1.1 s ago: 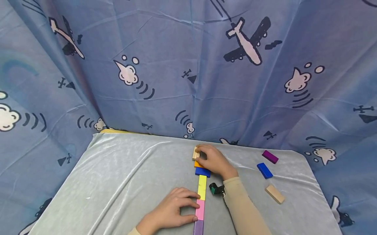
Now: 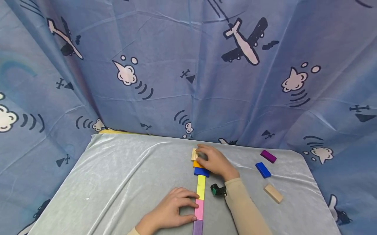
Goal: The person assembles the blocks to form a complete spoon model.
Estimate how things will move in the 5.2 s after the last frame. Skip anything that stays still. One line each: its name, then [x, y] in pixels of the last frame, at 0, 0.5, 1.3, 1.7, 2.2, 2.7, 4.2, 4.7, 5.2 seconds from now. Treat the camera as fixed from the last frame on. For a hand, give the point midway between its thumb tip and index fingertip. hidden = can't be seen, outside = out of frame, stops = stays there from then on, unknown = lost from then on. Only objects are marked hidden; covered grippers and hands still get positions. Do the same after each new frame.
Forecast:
blue block: [263, 170] [263, 170] [263, 170] [263, 169] [264, 170] [259, 164] [205, 155] [204, 157] [205, 158]
right hand: [202, 155] [219, 158] [264, 167] [267, 169] [268, 169] [265, 164] [211, 155] [210, 157] [210, 158]

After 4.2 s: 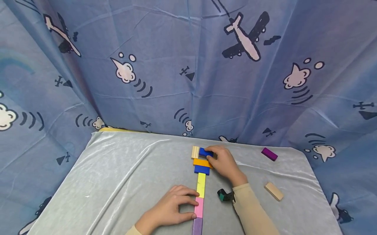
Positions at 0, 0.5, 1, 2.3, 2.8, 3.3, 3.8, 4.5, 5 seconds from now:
dark purple block: [269, 154] [269, 154] [269, 154] hidden [269, 152] [270, 154] [269, 154] [265, 146] [247, 139]
right hand: [212, 153] [210, 155] [210, 156] [256, 144] [270, 148] [274, 152] [275, 153] [271, 146] [254, 140]

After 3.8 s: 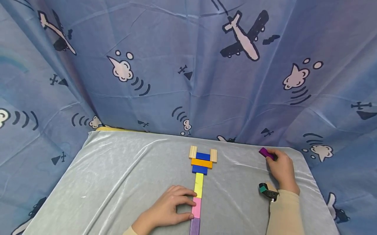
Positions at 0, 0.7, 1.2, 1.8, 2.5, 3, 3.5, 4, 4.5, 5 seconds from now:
dark purple block: [267, 154] [263, 146] [246, 139] [211, 144] [203, 149] stops
right hand: [273, 153] [270, 146] [252, 140] [219, 145] [210, 149] [210, 151] [209, 151] [217, 154] [240, 172] [267, 191]

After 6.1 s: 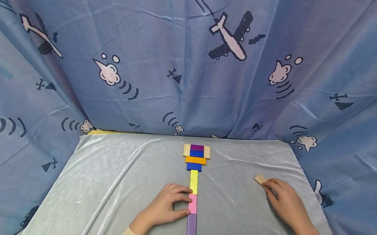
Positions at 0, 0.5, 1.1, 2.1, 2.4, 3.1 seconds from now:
plain tan wooden block: [262, 181] [255, 172] [235, 159] [206, 142] [201, 140] [197, 142]
right hand: [269, 188] [262, 177] [243, 163] [214, 144] [208, 141] [206, 141]

